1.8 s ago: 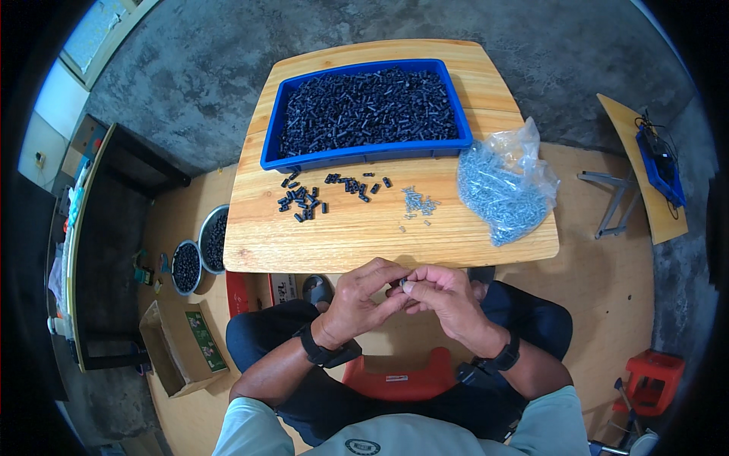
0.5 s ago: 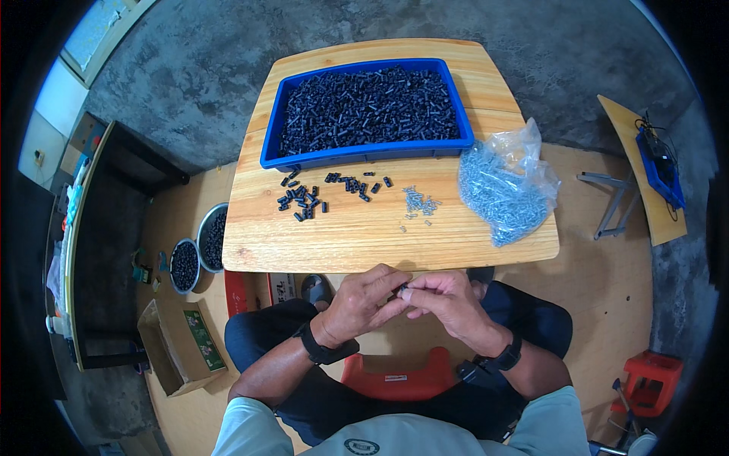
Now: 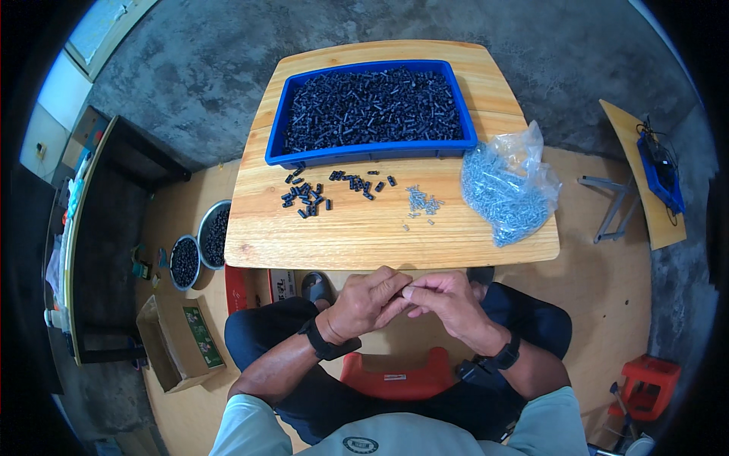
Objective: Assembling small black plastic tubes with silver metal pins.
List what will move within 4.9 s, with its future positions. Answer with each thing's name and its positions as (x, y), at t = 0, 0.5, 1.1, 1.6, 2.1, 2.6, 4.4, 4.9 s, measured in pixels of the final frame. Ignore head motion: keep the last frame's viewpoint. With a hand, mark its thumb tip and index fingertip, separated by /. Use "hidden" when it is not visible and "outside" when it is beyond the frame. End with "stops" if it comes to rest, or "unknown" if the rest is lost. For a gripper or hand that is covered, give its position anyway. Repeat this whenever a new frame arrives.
small black plastic tube assembly: (401, 293) (404, 288) (402, 292) (403, 291) (386, 281) hidden hidden hidden
left hand: (408, 302)/(409, 278) (411, 301)/(407, 276) (408, 303)/(408, 278) (409, 301)/(407, 280) (390, 294)/(387, 276) (199, 305)/(188, 296) unknown
right hand: (406, 293)/(398, 295) (412, 285)/(397, 286) (408, 291)/(396, 294) (413, 288)/(398, 293) (409, 276)/(397, 283) (414, 254)/(401, 261) (410, 225)/(412, 224) (408, 223)/(410, 221)

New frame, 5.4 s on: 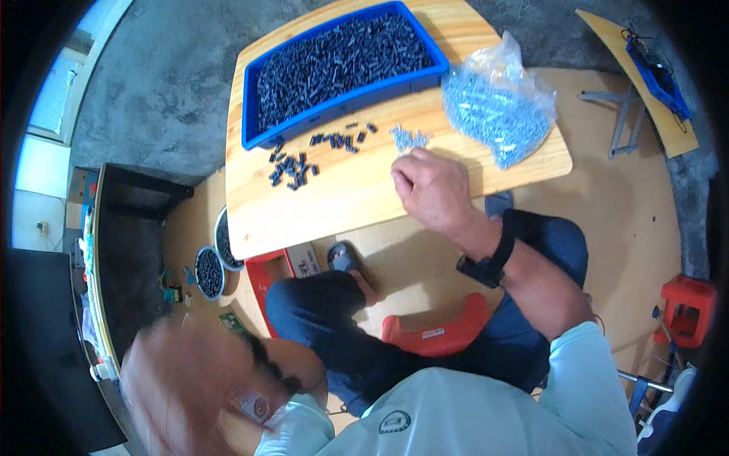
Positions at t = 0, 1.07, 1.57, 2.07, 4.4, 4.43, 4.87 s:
small black plastic tube: (361, 137) (361, 137) (357, 135) hidden (414, 191) (414, 191) (431, 177)
left hand: (183, 378)/(190, 363) (354, 124)/(352, 121) (366, 138)/(362, 133) (373, 138)/(368, 136) (413, 202)/(417, 190) (414, 203)/(418, 191) (423, 194)/(421, 182)
right hand: (405, 171)/(410, 176) (432, 164)/(433, 161) (422, 168)/(421, 162) (423, 169)/(423, 166) (423, 202)/(422, 199) (423, 202)/(423, 198) (430, 192)/(431, 179)

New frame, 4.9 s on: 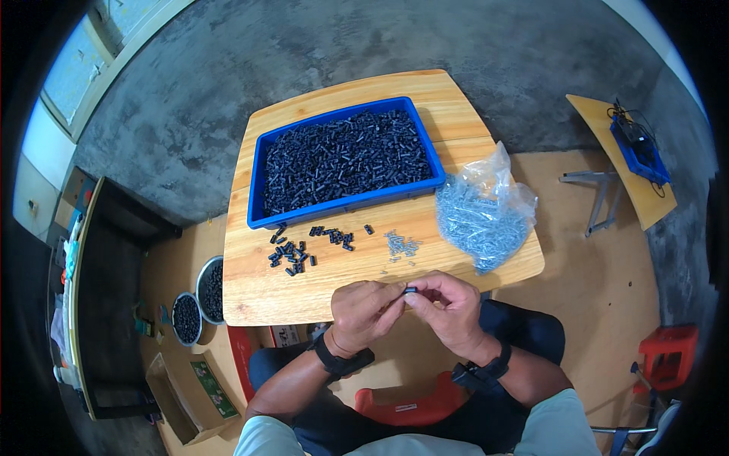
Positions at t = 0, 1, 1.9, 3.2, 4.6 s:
small black plastic tube: (410, 290) (431, 263) (409, 280) (405, 283) (411, 292)
left hand: (402, 297)/(401, 288) (374, 271)/(373, 266) (387, 273)/(390, 272) (396, 278)/(397, 276) (405, 299)/(406, 293)
right hand: (409, 297)/(411, 286) (427, 270)/(428, 263) (406, 288)/(407, 279) (405, 291)/(406, 281) (410, 296)/(405, 290)

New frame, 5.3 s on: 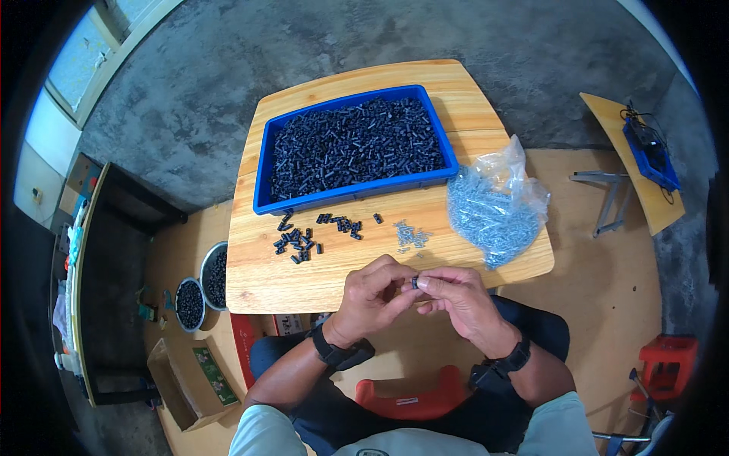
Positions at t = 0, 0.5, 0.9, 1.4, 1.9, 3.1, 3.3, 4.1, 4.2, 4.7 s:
small black plastic tube: (415, 282) (410, 288) (414, 277) (411, 278) (412, 276) (405, 284) (407, 287) (404, 293) stops
small black plastic tube: hidden hidden hidden hidden (351, 241) hidden hidden (398, 296) (398, 297) hidden
left hand: (417, 290)/(415, 276) (417, 296)/(414, 282) (360, 243)/(357, 231) (356, 235)/(351, 230) (366, 239)/(364, 225) (394, 286)/(403, 277) (398, 287)/(405, 276) (396, 298)/(400, 286) stops
right hand: (423, 281)/(411, 280) (417, 288)/(408, 287) (415, 282)/(412, 279) (411, 284)/(410, 283) (412, 284)/(410, 281) (407, 293)/(406, 283) (409, 296)/(409, 285) (407, 302)/(407, 291) stops

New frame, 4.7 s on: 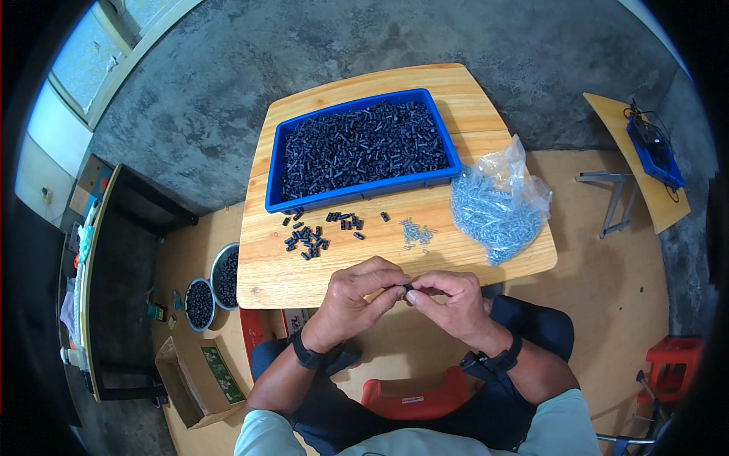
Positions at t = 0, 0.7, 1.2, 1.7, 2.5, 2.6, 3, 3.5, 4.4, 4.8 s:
left hand: (402, 292)/(408, 282) (403, 286)/(408, 275) (409, 290)/(413, 274) (418, 293)/(416, 272) (410, 305)/(410, 283) (408, 306)/(407, 287) (411, 305)/(408, 287) (415, 308)/(407, 288) stops
right hand: (410, 297)/(410, 289) (412, 290)/(405, 286) (416, 286)/(409, 283) (417, 282)/(409, 281) (411, 293)/(404, 295) (410, 295)/(402, 297) (414, 294)/(403, 298) (411, 304)/(399, 309) (416, 301)/(408, 309) (414, 300)/(409, 311)

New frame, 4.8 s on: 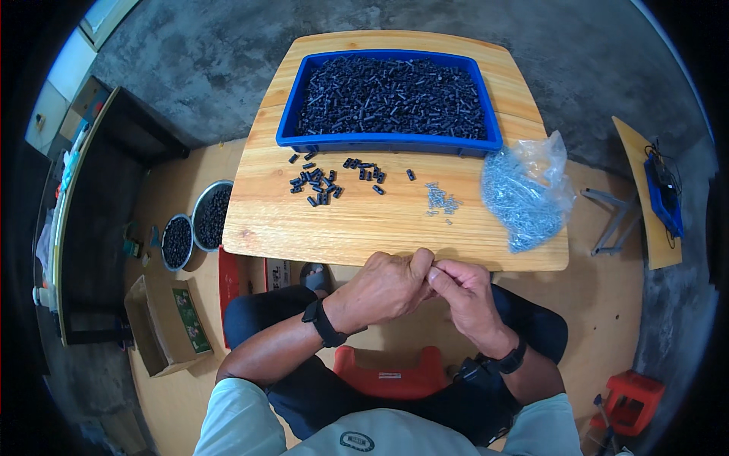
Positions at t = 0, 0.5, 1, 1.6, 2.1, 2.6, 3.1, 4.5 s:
left hand: (429, 284)/(422, 264) (435, 277)/(419, 261) (426, 279)/(423, 264) (427, 283)/(424, 264) (422, 282)/(423, 260) (229, 273)/(233, 271) (235, 236)/(234, 231) (394, 216)/(398, 209)
right hand: (429, 272)/(419, 283) (432, 266)/(416, 272) (431, 267)/(410, 269) (427, 271)/(409, 275) (425, 271)/(407, 277) (442, 237)/(424, 245) (421, 249)/(409, 256) (421, 251)/(410, 250)

